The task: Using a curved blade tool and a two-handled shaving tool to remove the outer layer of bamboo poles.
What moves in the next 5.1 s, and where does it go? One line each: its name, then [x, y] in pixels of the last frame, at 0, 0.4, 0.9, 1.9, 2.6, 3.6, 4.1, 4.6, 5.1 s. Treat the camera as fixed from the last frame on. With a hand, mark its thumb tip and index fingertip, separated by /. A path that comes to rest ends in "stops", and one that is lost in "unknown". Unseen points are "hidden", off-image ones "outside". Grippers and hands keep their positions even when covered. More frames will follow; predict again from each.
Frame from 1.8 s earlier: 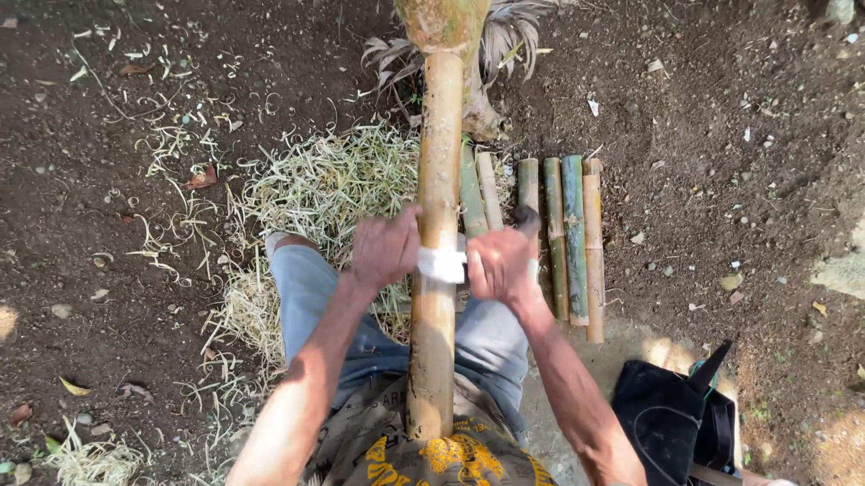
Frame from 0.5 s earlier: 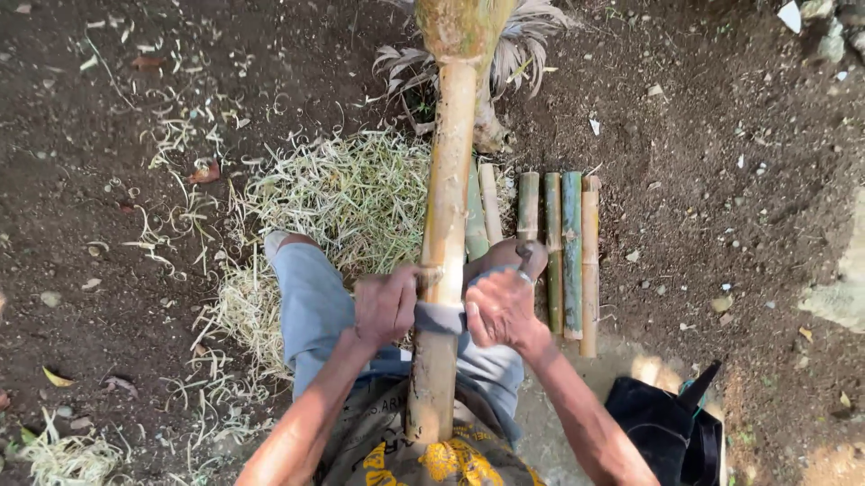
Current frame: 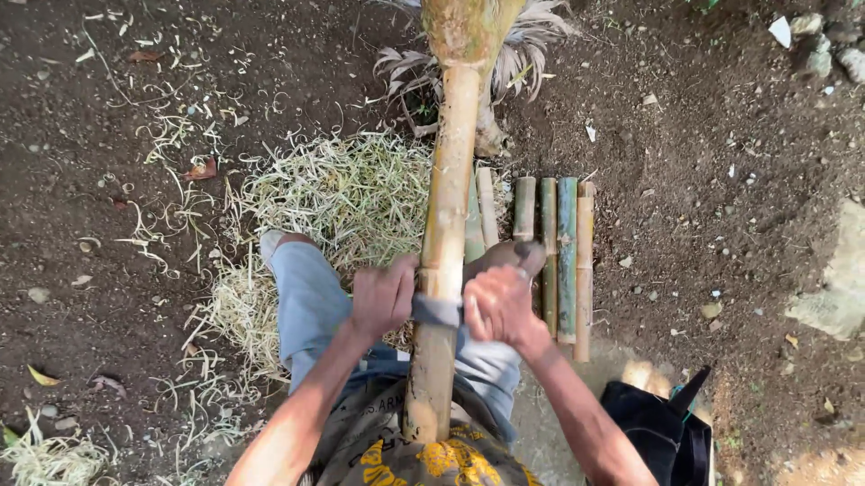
curved blade knife with wooden handle: [453, 312] [455, 237] [451, 326] [457, 307] [449, 330] [455, 248] [448, 286] [445, 323] [456, 268]
left hand: [409, 265]/[414, 259] [410, 198]/[411, 202] [401, 281]/[408, 274] [408, 260]/[415, 257] [399, 284]/[406, 283] [405, 209]/[413, 215] [395, 249]/[406, 250] [395, 279]/[406, 277] [408, 221]/[415, 225]
right hand: [469, 297]/[480, 300] [468, 235]/[482, 247] [467, 306]/[477, 312] [471, 289]/[487, 290] [464, 309]/[478, 315] [469, 240]/[485, 250] [464, 277]/[482, 277] [463, 303]/[484, 313] [472, 251]/[485, 258]

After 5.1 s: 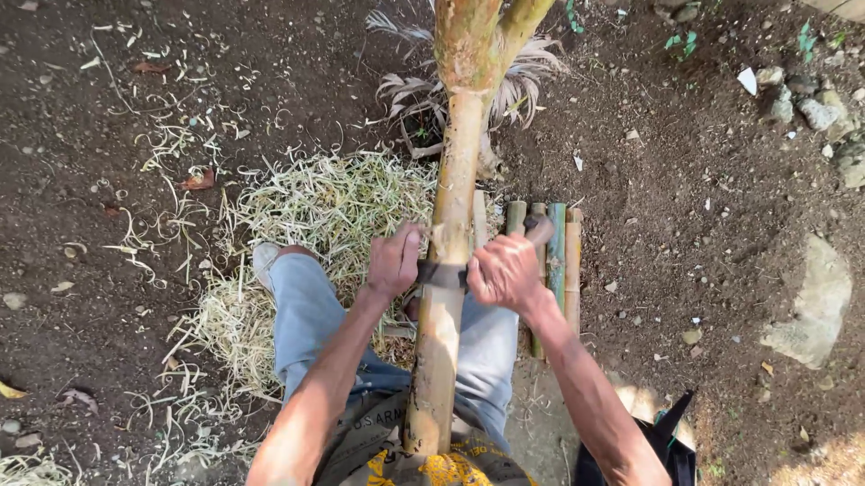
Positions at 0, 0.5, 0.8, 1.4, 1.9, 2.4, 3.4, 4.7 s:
curved blade knife with wooden handle: [458, 277] [464, 245] [444, 330] [451, 273] [471, 285] [458, 320] [474, 301] [467, 298]
left hand: [413, 230]/[418, 234] [420, 203]/[421, 200] [393, 290]/[406, 291] [397, 236]/[398, 217] [445, 346]/[422, 302] [456, 332]/[441, 301] [439, 252]/[431, 254] [430, 249]/[423, 255]
right hand: [475, 260]/[487, 268] [480, 232]/[489, 242] [461, 309]/[482, 316] [469, 262]/[485, 273] [501, 296]/[494, 306] [489, 313]/[495, 324] [488, 287]/[493, 293] [479, 287]/[487, 292]

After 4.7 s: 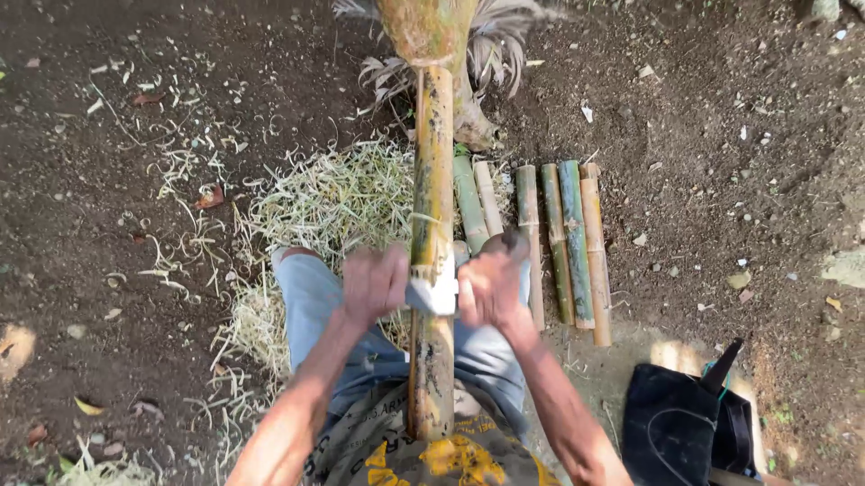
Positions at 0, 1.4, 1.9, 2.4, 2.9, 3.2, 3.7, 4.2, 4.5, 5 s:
curved blade knife with wooden handle: [449, 296] [437, 282] [441, 343] [446, 308] [449, 307] [448, 334] [450, 293] [444, 269] [448, 263] [448, 260]
left hand: [403, 252]/[399, 258] [385, 240]/[388, 245] [389, 297]/[395, 297] [392, 262]/[397, 265] [400, 261]/[400, 266] [398, 290]/[397, 297] [401, 253]/[402, 260] [391, 229]/[395, 234] [399, 216]/[399, 228] [397, 222]/[400, 223]
right hand: [461, 282]/[471, 286] [453, 268]/[461, 271] [454, 324]/[468, 328] [461, 282]/[472, 287] [465, 286]/[475, 298] [463, 314]/[475, 322] [467, 277]/[478, 288] [460, 254]/[471, 260] [463, 241]/[472, 249] [462, 244]/[476, 253]

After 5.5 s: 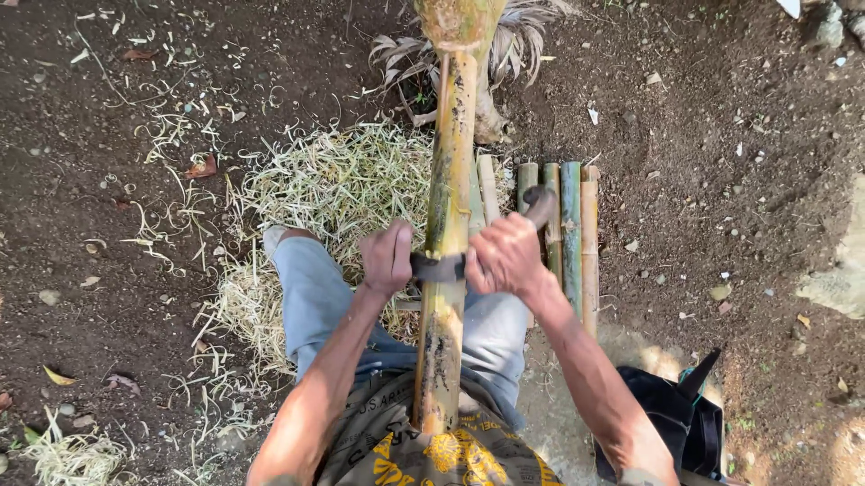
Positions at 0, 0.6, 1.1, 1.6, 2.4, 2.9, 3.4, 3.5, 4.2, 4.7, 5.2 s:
curved blade knife with wooden handle: [456, 269] [453, 289] [453, 324] [455, 290] [461, 233] [450, 263] [469, 254] [474, 251] [469, 265] [461, 323] [463, 326]
long thick bamboo pole: [447, 242] [447, 242] [447, 242] [447, 242] [447, 242] [447, 242] [443, 258] [443, 260] [449, 255] [462, 241] [462, 241]
left hand: [405, 230]/[412, 233] [397, 256]/[406, 255] [401, 276]/[406, 281] [401, 254]/[408, 257] [412, 193]/[415, 200] [388, 225]/[381, 198] [438, 305]/[447, 295] [441, 307]/[447, 296] [450, 315]/[421, 275] [435, 280]/[427, 280] [433, 277]/[425, 278]
right hand: [475, 251]/[486, 255] [468, 273]/[484, 279] [471, 300]/[479, 301] [469, 276]/[483, 281] [475, 222]/[486, 227] [473, 255]/[477, 263] [495, 263]/[490, 270] [499, 257]/[493, 260] [504, 271]/[494, 273] [471, 307]/[483, 313] [475, 306]/[483, 310]

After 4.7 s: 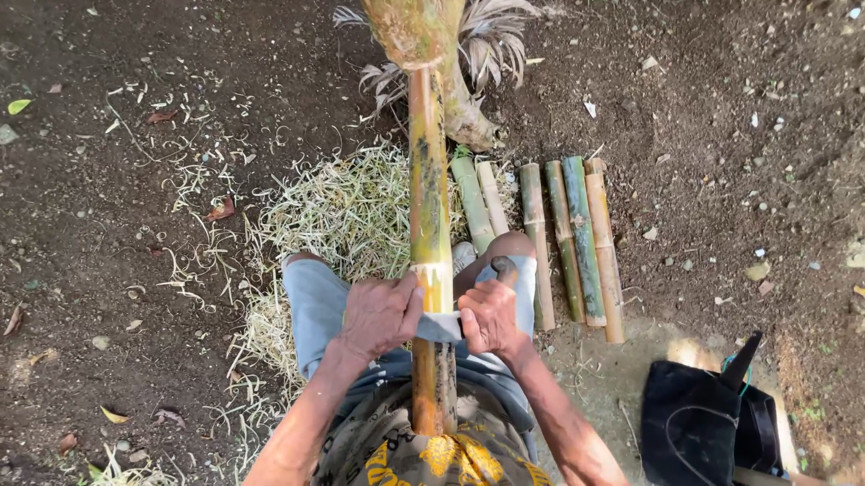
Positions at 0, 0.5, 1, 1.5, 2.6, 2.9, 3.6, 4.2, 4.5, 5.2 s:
curved blade knife with wooden handle: [450, 328] [452, 331] [451, 315] [452, 268] [449, 265] [450, 319] [448, 244] [448, 272] [446, 242] [443, 239]
left hand: [417, 288]/[409, 289] [416, 285]/[409, 288] [417, 265]/[409, 269] [420, 222]/[416, 219] [412, 219]/[407, 223] [416, 272]/[408, 276] [414, 194]/[407, 202] [407, 222]/[400, 235] [406, 198]/[401, 210] [400, 201]/[397, 209]
right hand: [460, 311]/[475, 316] [463, 310]/[473, 313] [464, 295]/[475, 301] [466, 257]/[476, 268] [462, 251]/[472, 261] [460, 301]/[469, 308] [462, 231]/[466, 242] [460, 252]/[471, 260] [459, 226]/[469, 235] [456, 229]/[463, 235]

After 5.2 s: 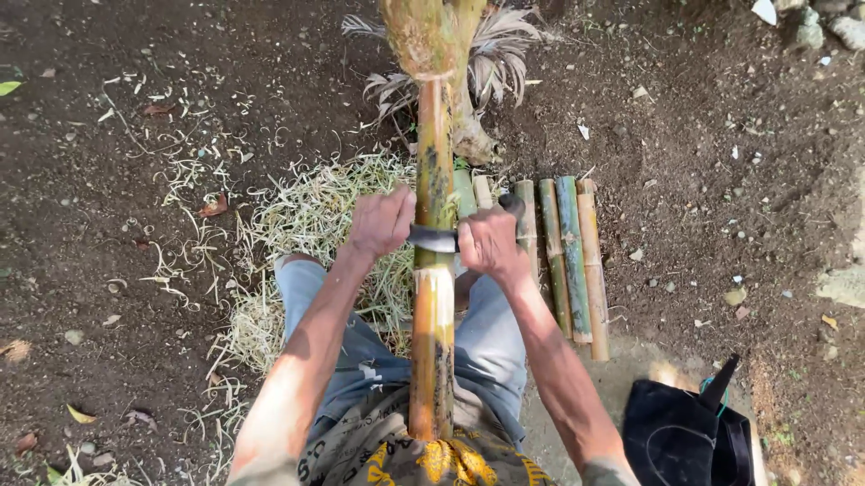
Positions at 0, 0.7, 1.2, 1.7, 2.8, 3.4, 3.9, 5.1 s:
curved blade knife with wooden handle: [449, 240] [442, 238] [438, 325] [440, 290] [444, 294] [448, 260] stops
left hand: [408, 200]/[404, 207] [400, 198]/[396, 208] [392, 278]/[396, 283] [394, 250]/[395, 255] [402, 254]/[403, 258] [406, 214]/[405, 223] [408, 201]/[405, 213] [405, 210]/[406, 216]
right hand: [462, 231]/[468, 237] [456, 226]/[466, 237] [451, 304]/[463, 309] [453, 276]/[465, 283] [459, 285]/[471, 292] [460, 240]/[470, 248] stops

